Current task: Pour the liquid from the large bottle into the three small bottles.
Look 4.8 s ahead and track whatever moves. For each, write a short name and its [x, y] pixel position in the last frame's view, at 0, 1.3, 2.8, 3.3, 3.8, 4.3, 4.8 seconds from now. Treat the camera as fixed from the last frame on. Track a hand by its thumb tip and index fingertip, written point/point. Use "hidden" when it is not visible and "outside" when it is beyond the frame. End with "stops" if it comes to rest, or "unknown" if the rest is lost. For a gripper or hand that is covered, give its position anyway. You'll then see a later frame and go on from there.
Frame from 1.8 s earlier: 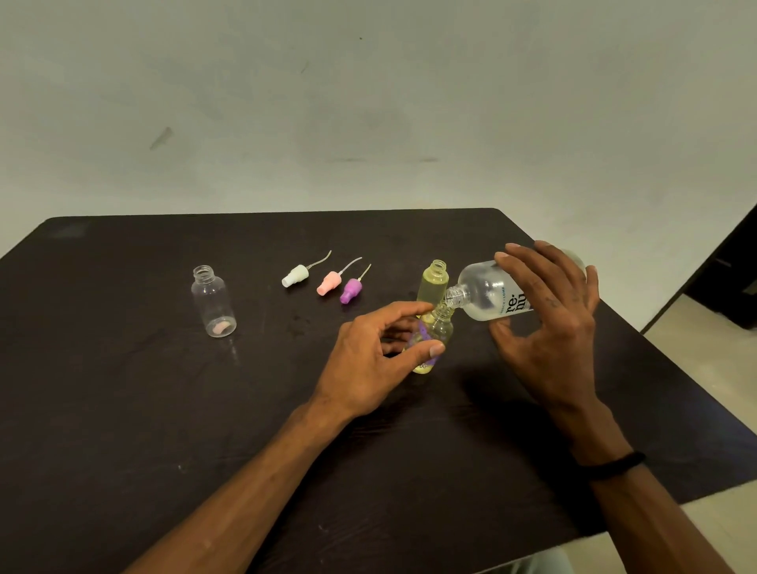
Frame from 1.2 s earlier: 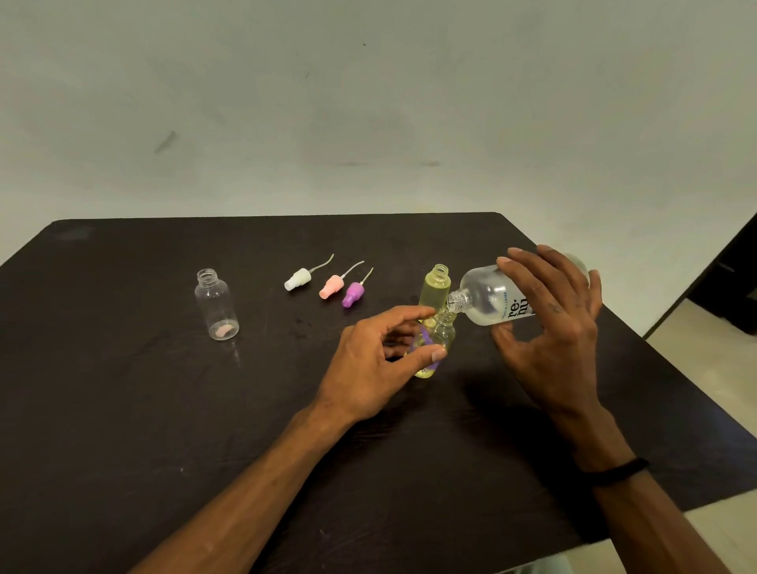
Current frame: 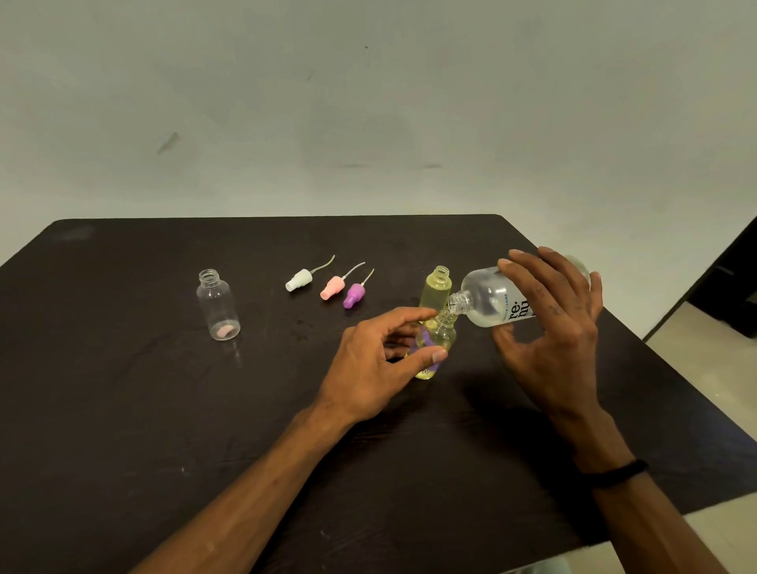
small yellow bottle with purple patch: [433, 346] [433, 347] [434, 346] [434, 346] [426, 328] [404, 299] [407, 299]
left hand: [442, 351]/[435, 308] [442, 353]/[434, 311] [441, 352]/[435, 310] [441, 352]/[434, 310] [435, 336]/[424, 297] [414, 305]/[400, 275] [416, 309]/[391, 276]
right hand: [497, 317]/[510, 266] [500, 316]/[510, 266] [499, 315]/[509, 264] [499, 314]/[509, 264] [483, 328]/[516, 269] [494, 310]/[543, 264] [493, 313]/[544, 267]

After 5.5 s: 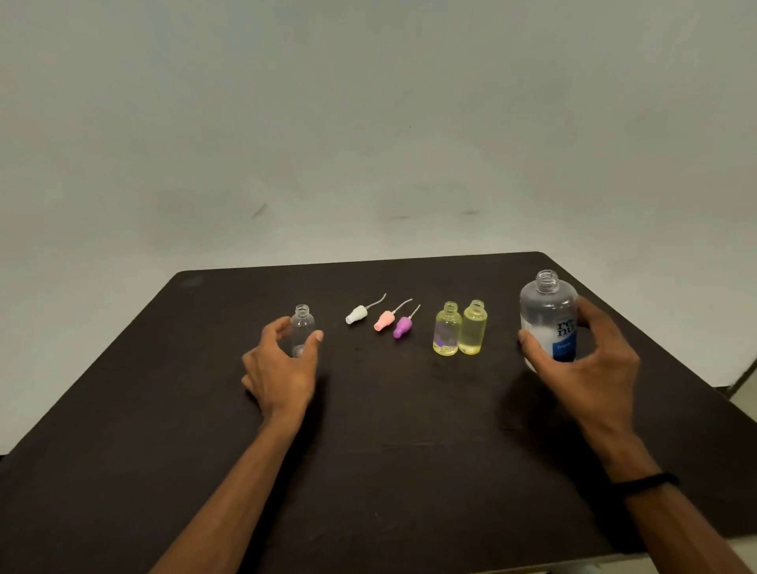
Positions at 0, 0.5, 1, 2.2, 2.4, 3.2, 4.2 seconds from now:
small clear bottle: [303, 333] [456, 366] [477, 367] stops
left hand: [319, 331]/[289, 321] [467, 373]/[456, 333] [481, 374]/[476, 342] stops
right hand: [523, 340]/[570, 299] [524, 345]/[569, 297] [534, 355]/[549, 300] [539, 346]/[544, 299] [541, 345]/[543, 298] stops

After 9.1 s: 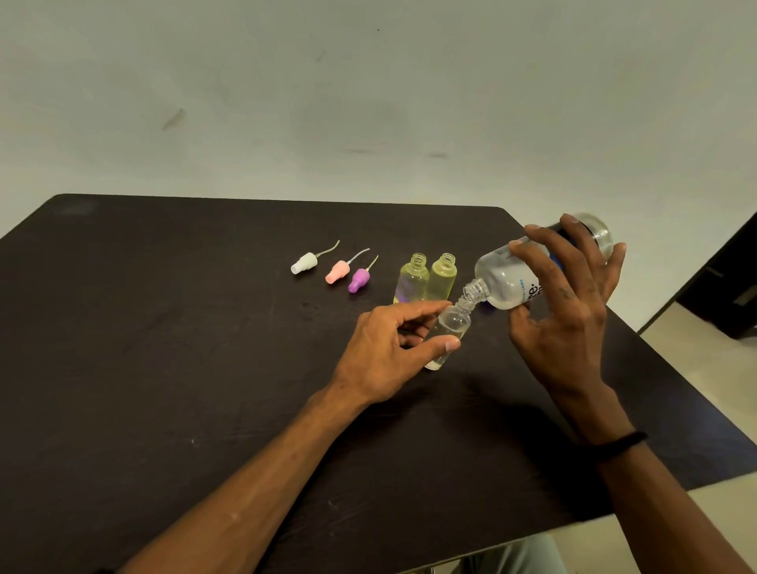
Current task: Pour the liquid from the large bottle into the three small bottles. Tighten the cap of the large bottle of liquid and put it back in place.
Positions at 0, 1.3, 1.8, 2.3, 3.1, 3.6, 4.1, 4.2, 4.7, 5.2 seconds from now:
large clear bottle with blue label: [535, 264] [511, 291] [480, 305] [476, 302] [482, 304] [485, 297] [499, 305] [499, 307] [499, 320] [505, 316]
small clear bottle: [447, 335] [444, 323] [374, 292] [372, 286] stops
blue bottle cap: hidden hidden hidden hidden hidden [526, 226] [523, 239] [523, 239] [521, 252] [534, 249]
left hand: [453, 341]/[450, 301] [449, 330]/[440, 286] [386, 298]/[370, 265] [381, 292]/[366, 261] [470, 336]/[439, 290] [521, 322]/[464, 259] [533, 314]/[495, 256] [532, 310]/[500, 261] [527, 316]/[513, 271] [530, 318]/[508, 264]
right hand: [523, 295]/[519, 245] [489, 320]/[517, 259] [462, 328]/[503, 271] [485, 308]/[511, 265] [504, 309]/[486, 306] [542, 221]/[541, 215] [544, 237]/[524, 230] [542, 235]/[524, 228] [544, 248]/[528, 238] [515, 241]/[535, 238]

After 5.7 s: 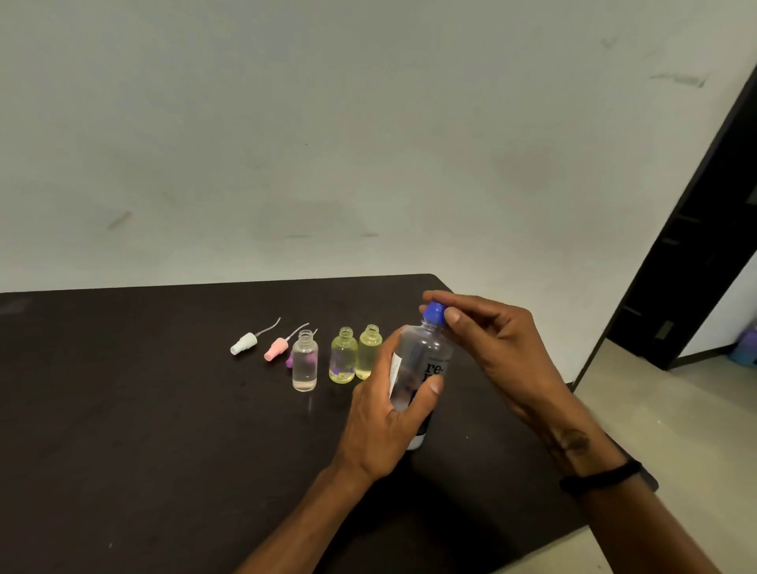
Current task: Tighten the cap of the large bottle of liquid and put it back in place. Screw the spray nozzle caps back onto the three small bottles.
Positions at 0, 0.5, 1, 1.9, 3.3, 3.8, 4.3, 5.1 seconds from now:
large clear bottle with blue label: [419, 379] [437, 364] [451, 257] [413, 252] [406, 251] stops
blue bottle cap: [434, 312] [450, 292] [452, 194] [419, 222] stops
white spray nozzle cap: [244, 343] [244, 343] [244, 343] hidden [238, 319] [306, 281] [362, 289] [320, 279]
left hand: [436, 374]/[415, 328] [460, 364]/[425, 309] [462, 250]/[443, 229] [402, 265]/[402, 251] [248, 309]/[238, 301] [307, 284]/[306, 261] [309, 367]/[281, 327] [318, 368]/[304, 342]
right hand: [449, 313]/[436, 294] [468, 299]/[477, 263] [443, 280]/[460, 251] [404, 265]/[422, 256] [289, 270]/[298, 255] [312, 273]/[302, 271] [358, 291]/[368, 281] [316, 286]/[336, 269]

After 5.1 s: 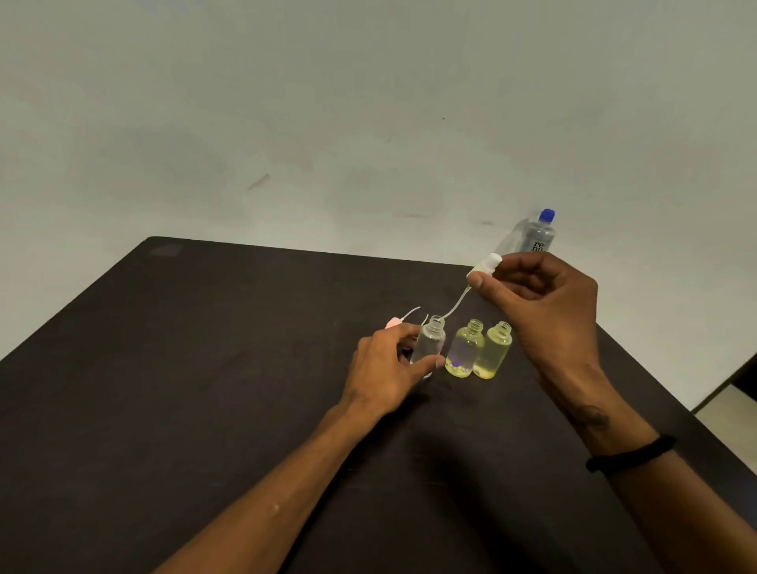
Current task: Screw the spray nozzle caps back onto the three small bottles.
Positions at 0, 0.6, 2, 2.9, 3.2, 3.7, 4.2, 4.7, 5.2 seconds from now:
small clear bottle: [428, 347] [430, 339] [435, 339] [434, 333] [435, 332] [400, 318] [343, 308] [334, 313] [325, 303]
white spray nozzle cap: [485, 267] [464, 295] [459, 292] [452, 288] [444, 281] [408, 266] [357, 269] [341, 282] [330, 281]
pink spray nozzle cap: [394, 323] [394, 323] [394, 323] [394, 323] [394, 323] [394, 323] [394, 323] [388, 330] [401, 274]
left hand: [444, 358]/[427, 327] [449, 343]/[435, 316] [448, 338]/[440, 312] [444, 334]/[438, 309] [439, 328]/[449, 321] [402, 307]/[419, 307] [361, 305]/[352, 282] [352, 318]/[329, 295] [382, 299]/[370, 320]
right hand: [474, 274]/[498, 259] [458, 301]/[471, 276] [453, 305]/[455, 269] [455, 296]/[451, 258] [454, 287]/[433, 268] [415, 282]/[400, 270] [353, 282]/[359, 263] [388, 330]/[383, 323] [396, 275]/[398, 270]

